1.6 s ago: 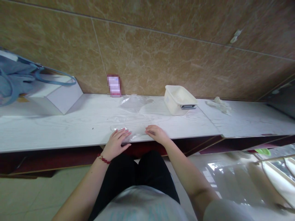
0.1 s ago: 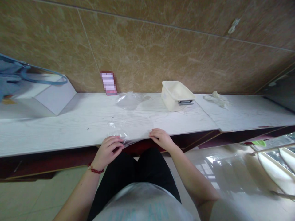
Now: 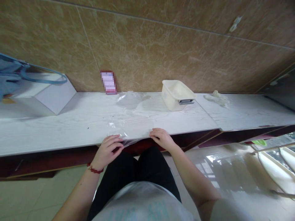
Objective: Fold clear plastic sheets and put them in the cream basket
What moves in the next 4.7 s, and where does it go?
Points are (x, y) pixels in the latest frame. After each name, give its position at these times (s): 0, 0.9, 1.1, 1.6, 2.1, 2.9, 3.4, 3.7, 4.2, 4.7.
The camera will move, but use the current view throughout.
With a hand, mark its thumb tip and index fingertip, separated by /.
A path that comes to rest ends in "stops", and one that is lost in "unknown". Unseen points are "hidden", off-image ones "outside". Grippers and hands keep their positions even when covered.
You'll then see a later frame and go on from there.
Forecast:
clear plastic sheet: (133, 131) (131, 130) (132, 128) (134, 122) (133, 119) stops
left hand: (121, 147)/(123, 147) (120, 140)/(121, 138) (120, 132)/(120, 131) (124, 112)/(122, 114) (126, 110)/(124, 109) (123, 125)/(118, 122) (119, 125)/(119, 124) (118, 125)/(117, 121) (119, 122)/(119, 119) (113, 119)/(110, 121)
right hand: (152, 137)/(149, 136) (149, 135)/(148, 133) (150, 132)/(149, 131) (150, 124)/(150, 125) (147, 118)/(148, 119) (147, 119)/(148, 122) (150, 121)/(150, 120) stops

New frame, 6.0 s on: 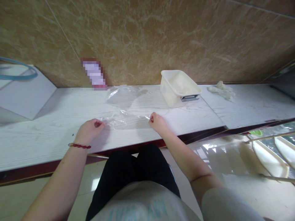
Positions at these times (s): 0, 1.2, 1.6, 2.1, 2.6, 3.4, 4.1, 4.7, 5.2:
clear plastic sheet: (127, 120) (133, 119) (131, 120) stops
left hand: (105, 123)/(102, 125) (132, 123)/(134, 115) (124, 122)/(124, 112) (113, 111)/(113, 105) (125, 114)/(125, 110) (120, 116)/(121, 117) (119, 120)/(122, 120) (121, 116)/(121, 116) (124, 110)/(123, 109)
right hand: (152, 121)/(151, 120) (135, 123)/(136, 115) (136, 124)/(140, 115) unknown

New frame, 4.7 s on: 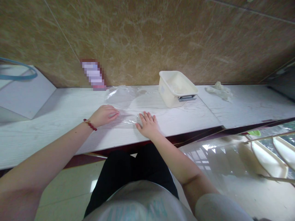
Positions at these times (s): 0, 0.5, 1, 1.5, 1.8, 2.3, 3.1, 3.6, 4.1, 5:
clear plastic sheet: (128, 120) (128, 119) (128, 120) (127, 122) (126, 122) (123, 122) (123, 123) (123, 123) (123, 124) (127, 124)
left hand: (119, 115)/(119, 115) (122, 110)/(122, 109) (118, 121)/(119, 121) (117, 125)/(121, 123) (116, 129)/(121, 124) (101, 129)/(106, 125) (111, 120)/(109, 118) (107, 125)/(104, 126) (128, 131)/(125, 120) (128, 131)/(124, 121)
right hand: (137, 124)/(141, 114) (137, 124)/(141, 114) (137, 123)/(141, 114) (130, 122)/(136, 111) (117, 127)/(120, 118) (116, 129)/(120, 118) (117, 129)/(120, 118) (117, 133)/(119, 120) (122, 136)/(119, 122) (142, 123)/(143, 121)

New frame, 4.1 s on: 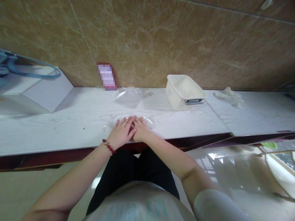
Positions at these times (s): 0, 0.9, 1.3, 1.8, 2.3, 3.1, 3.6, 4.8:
left hand: (135, 130)/(132, 119) (135, 130)/(131, 120) (127, 124)/(127, 117) (116, 118)/(114, 119) (115, 125)/(116, 125) (116, 133)/(121, 129) (114, 131)/(118, 125) (124, 140)/(123, 124)
right hand: (129, 134)/(127, 121) (148, 124)/(149, 122) (139, 121)/(139, 113) (127, 132)/(127, 123) (127, 132)/(127, 123) (127, 131)/(127, 123) (123, 130)/(123, 120) (120, 132)/(120, 121)

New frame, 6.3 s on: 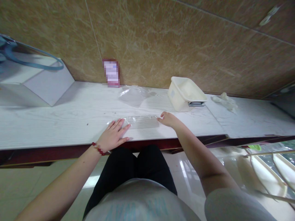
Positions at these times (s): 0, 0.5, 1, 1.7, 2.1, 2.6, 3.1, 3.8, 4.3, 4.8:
clear plastic sheet: (136, 122) (138, 122) (138, 122) (136, 121) (134, 122) (126, 123) (123, 120) (126, 120) (123, 121) (120, 122)
left hand: (128, 138)/(130, 125) (129, 138)/(129, 125) (128, 138)/(129, 125) (129, 138)/(129, 125) (129, 138)/(129, 125) (128, 137)/(129, 126) (123, 129)/(124, 122) (126, 117)/(126, 115) (116, 121)/(117, 118) (114, 128)/(114, 122)
right hand: (157, 120)/(160, 118) (158, 123)/(158, 125) (157, 120)/(163, 118) (144, 121)/(152, 118) (145, 120)/(146, 121) (131, 123)/(130, 124) (128, 124)/(126, 124) (130, 123)/(130, 117) (134, 125)/(131, 117) (132, 126)/(130, 120)

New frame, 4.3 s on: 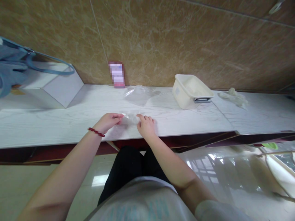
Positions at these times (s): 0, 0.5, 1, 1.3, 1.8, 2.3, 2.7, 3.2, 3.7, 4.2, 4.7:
clear plastic sheet: (130, 119) (127, 120) (126, 121) (125, 121) (125, 120) (129, 120) (130, 120) (130, 120) (130, 120) (124, 123) (128, 122)
left hand: (123, 120)/(124, 117) (122, 126)/(122, 121) (120, 126)/(120, 120) (120, 126)/(118, 120) (118, 119)/(116, 112) (125, 125)/(127, 117) stops
right hand: (140, 123)/(137, 116) (139, 125)/(136, 119) (138, 125)/(136, 120) (138, 125)/(135, 121) (138, 126)/(136, 121) (138, 124)/(138, 115) (139, 121)/(140, 114) (138, 113)/(134, 113) (136, 114)/(138, 117) (124, 121)/(123, 115) (128, 123)/(133, 114)

